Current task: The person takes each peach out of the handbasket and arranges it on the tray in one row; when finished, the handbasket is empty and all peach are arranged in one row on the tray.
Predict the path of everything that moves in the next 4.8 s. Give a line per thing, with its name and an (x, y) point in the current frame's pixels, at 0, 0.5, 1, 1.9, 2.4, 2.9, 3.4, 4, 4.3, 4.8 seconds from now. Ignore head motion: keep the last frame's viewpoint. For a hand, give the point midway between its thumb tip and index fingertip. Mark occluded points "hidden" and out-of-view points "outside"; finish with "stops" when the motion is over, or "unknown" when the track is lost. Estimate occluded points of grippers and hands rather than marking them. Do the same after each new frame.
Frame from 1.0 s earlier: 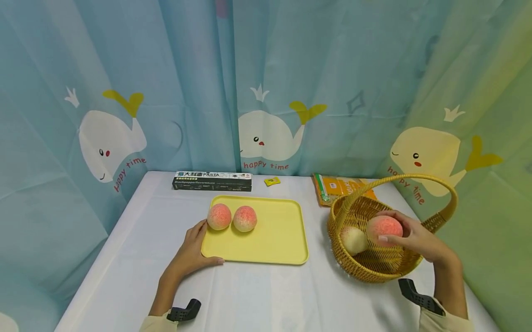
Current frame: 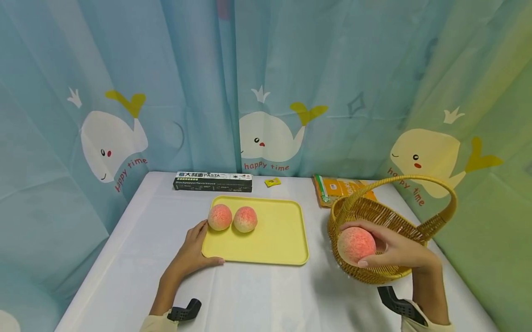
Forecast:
pink and cream peach: (357, 246) (330, 235) (309, 226) (283, 223) (272, 222) stops
right hand: (361, 246) (338, 233) (315, 225) (291, 221) (282, 218) (281, 218) (280, 218) (280, 217) (285, 215) (296, 212)

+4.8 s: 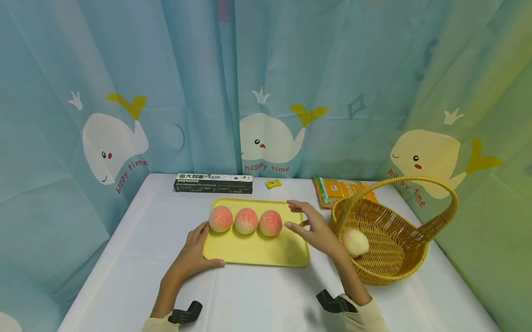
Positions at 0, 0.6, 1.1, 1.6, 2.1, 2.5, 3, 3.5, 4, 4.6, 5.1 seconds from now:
pink and cream peach: (355, 243) (355, 243) (355, 243) (355, 243) (355, 243) (356, 242) (355, 242) (355, 242) (355, 242) (359, 235) (361, 231)
right hand: (297, 214) (326, 226) (355, 232) (365, 224) (363, 226) (361, 231) (362, 235) (363, 237) (361, 242) (368, 233) (371, 231)

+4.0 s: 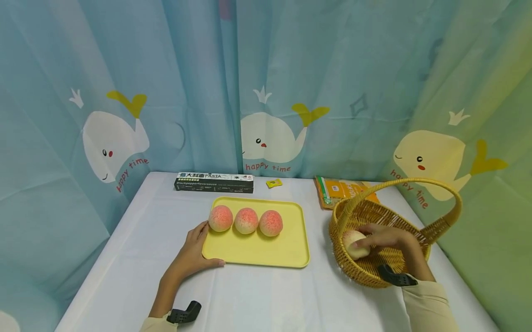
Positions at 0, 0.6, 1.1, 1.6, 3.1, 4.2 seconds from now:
pink and cream peach: (356, 243) (360, 236) (363, 233) (372, 229) (332, 239) (300, 226)
right hand: (362, 243) (370, 235) (373, 233) (379, 228) (339, 237) (307, 223)

